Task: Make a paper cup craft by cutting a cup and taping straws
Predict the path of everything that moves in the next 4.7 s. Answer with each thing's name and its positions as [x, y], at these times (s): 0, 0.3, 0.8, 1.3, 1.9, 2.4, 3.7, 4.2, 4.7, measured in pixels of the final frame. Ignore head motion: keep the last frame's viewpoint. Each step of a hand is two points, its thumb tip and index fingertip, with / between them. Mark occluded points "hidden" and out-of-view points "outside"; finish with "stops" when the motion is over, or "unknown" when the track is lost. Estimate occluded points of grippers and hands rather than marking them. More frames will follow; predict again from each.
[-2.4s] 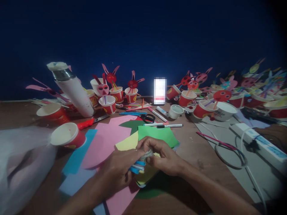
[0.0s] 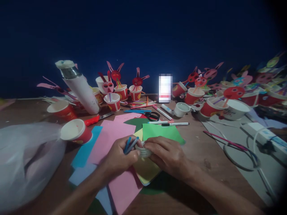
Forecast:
bunch of blue straws: [129, 148] [129, 148] [130, 146] [131, 147] [132, 146] [132, 147] [127, 157] stops
roll of clear tape: [144, 152] [144, 152] [143, 151] [144, 151] [144, 150] [144, 150] [147, 146] [146, 145] [146, 144]

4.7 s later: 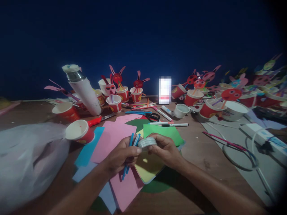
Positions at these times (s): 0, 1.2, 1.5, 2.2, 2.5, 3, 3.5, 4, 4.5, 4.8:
bunch of blue straws: [130, 155] [128, 149] [130, 147] [130, 146] [131, 146] [130, 149] [131, 149] [128, 154] [130, 152] [129, 154]
roll of clear tape: [147, 143] [147, 145] [146, 145] [146, 146] [147, 146] [147, 147] [148, 149] [146, 145] stops
left hand: [143, 151]/[141, 146] [143, 148]/[141, 145] [143, 149]/[140, 147] [136, 148]/[140, 145] [145, 146]/[141, 147] [142, 148]/[141, 148] [144, 150]/[142, 148] [144, 144]/[140, 146] [145, 145]/[144, 145] [141, 144]/[139, 145]
right hand: [148, 147]/[147, 146] [146, 151]/[146, 145] [144, 153]/[145, 146] [145, 152]/[145, 145] [146, 150]/[145, 144] [153, 147]/[148, 145] [152, 149]/[150, 148] [151, 146]/[146, 144] [147, 151]/[142, 143] [151, 152]/[144, 144]

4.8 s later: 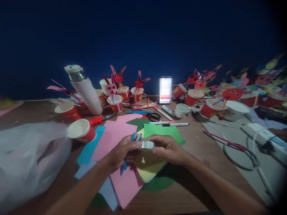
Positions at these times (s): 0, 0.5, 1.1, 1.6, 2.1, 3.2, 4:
right hand: [151, 151]/[145, 143] [148, 150]/[142, 139] [151, 150]/[144, 142] [148, 151]/[142, 142] [149, 150]/[144, 142] [152, 149]/[150, 145] [150, 149]/[148, 146]

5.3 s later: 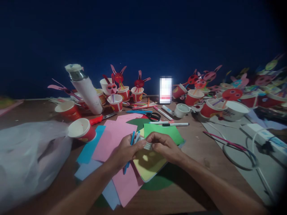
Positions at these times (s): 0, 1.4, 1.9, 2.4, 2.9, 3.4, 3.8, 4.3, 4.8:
bunch of blue straws: [130, 150] [130, 150] [130, 151] [130, 151] [130, 151] [130, 151] [129, 149] [130, 145] [130, 141]
roll of clear tape: [146, 145] [146, 144] [146, 144] [147, 145] [147, 145] [146, 145] [145, 141] [138, 133] [141, 134]
left hand: [145, 140]/[144, 143] [146, 140]/[143, 141] [145, 139]/[142, 143] [145, 140]/[142, 142] [146, 140]/[142, 144] [145, 140]/[142, 144] [141, 136]/[139, 140] unknown
right hand: [153, 147]/[149, 145] [153, 150]/[148, 145] [151, 151]/[148, 145] [154, 151]/[148, 146] [152, 150]/[148, 145] [151, 147]/[148, 145] [152, 142]/[149, 138] [150, 140]/[145, 141] [151, 139]/[149, 142]

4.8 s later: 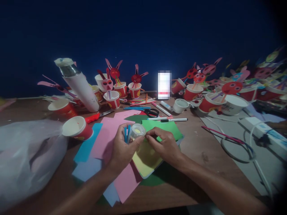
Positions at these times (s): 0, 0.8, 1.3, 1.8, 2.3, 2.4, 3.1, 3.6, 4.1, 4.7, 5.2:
bunch of blue straws: [127, 139] [129, 139] [127, 141] [128, 143] [128, 148] [127, 148] [127, 150] [127, 151] [128, 154] [133, 161] [134, 155]
roll of clear tape: [138, 131] [142, 134] [138, 133] [141, 136] [141, 135] [141, 135] [141, 138] [142, 140] [143, 141] [150, 145] [157, 140]
left hand: [143, 136]/[133, 126] [142, 134]/[138, 132] [141, 134]/[135, 132] [142, 136]/[138, 134] [137, 131]/[136, 136] [136, 130]/[136, 135] [137, 131]/[138, 139] [138, 133]/[138, 140] [139, 133]/[141, 142] [142, 136]/[152, 152] [140, 133]/[147, 145]
right hand: [149, 136]/[146, 138] [153, 138]/[151, 142] [147, 138]/[148, 143] [152, 140]/[152, 145] [150, 139]/[152, 145] [149, 139]/[150, 145] [149, 140]/[142, 135] [149, 142]/[144, 140] [151, 141]/[150, 143] [158, 138]/[155, 141] [159, 131]/[157, 132]

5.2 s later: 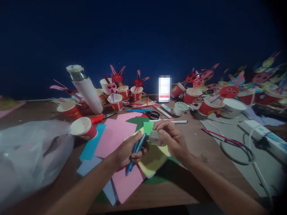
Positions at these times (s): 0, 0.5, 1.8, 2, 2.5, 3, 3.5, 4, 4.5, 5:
bunch of blue straws: [136, 153] [136, 153] [134, 152] [134, 152] [133, 151] [134, 150] [136, 145] [134, 145] stops
roll of clear tape: [157, 139] [153, 140] [152, 143] [151, 144] [152, 143] [152, 144] [153, 139] [150, 140] [150, 142] [150, 143]
left hand: [142, 133]/[148, 144] [145, 137]/[144, 143] [145, 138]/[143, 143] [145, 138]/[143, 143] [140, 135]/[142, 141] [144, 136]/[143, 143] [144, 135]/[142, 141] [142, 133]/[142, 139] [143, 133]/[144, 137] [141, 133]/[143, 136]
right hand: [159, 130]/[157, 132] [153, 138]/[149, 137] [151, 142]/[148, 143] [151, 144]/[148, 146] [151, 143]/[148, 144] [151, 141]/[148, 143] [152, 134]/[149, 136] [150, 139]/[145, 140] [150, 141]/[147, 142] [150, 139]/[148, 142]

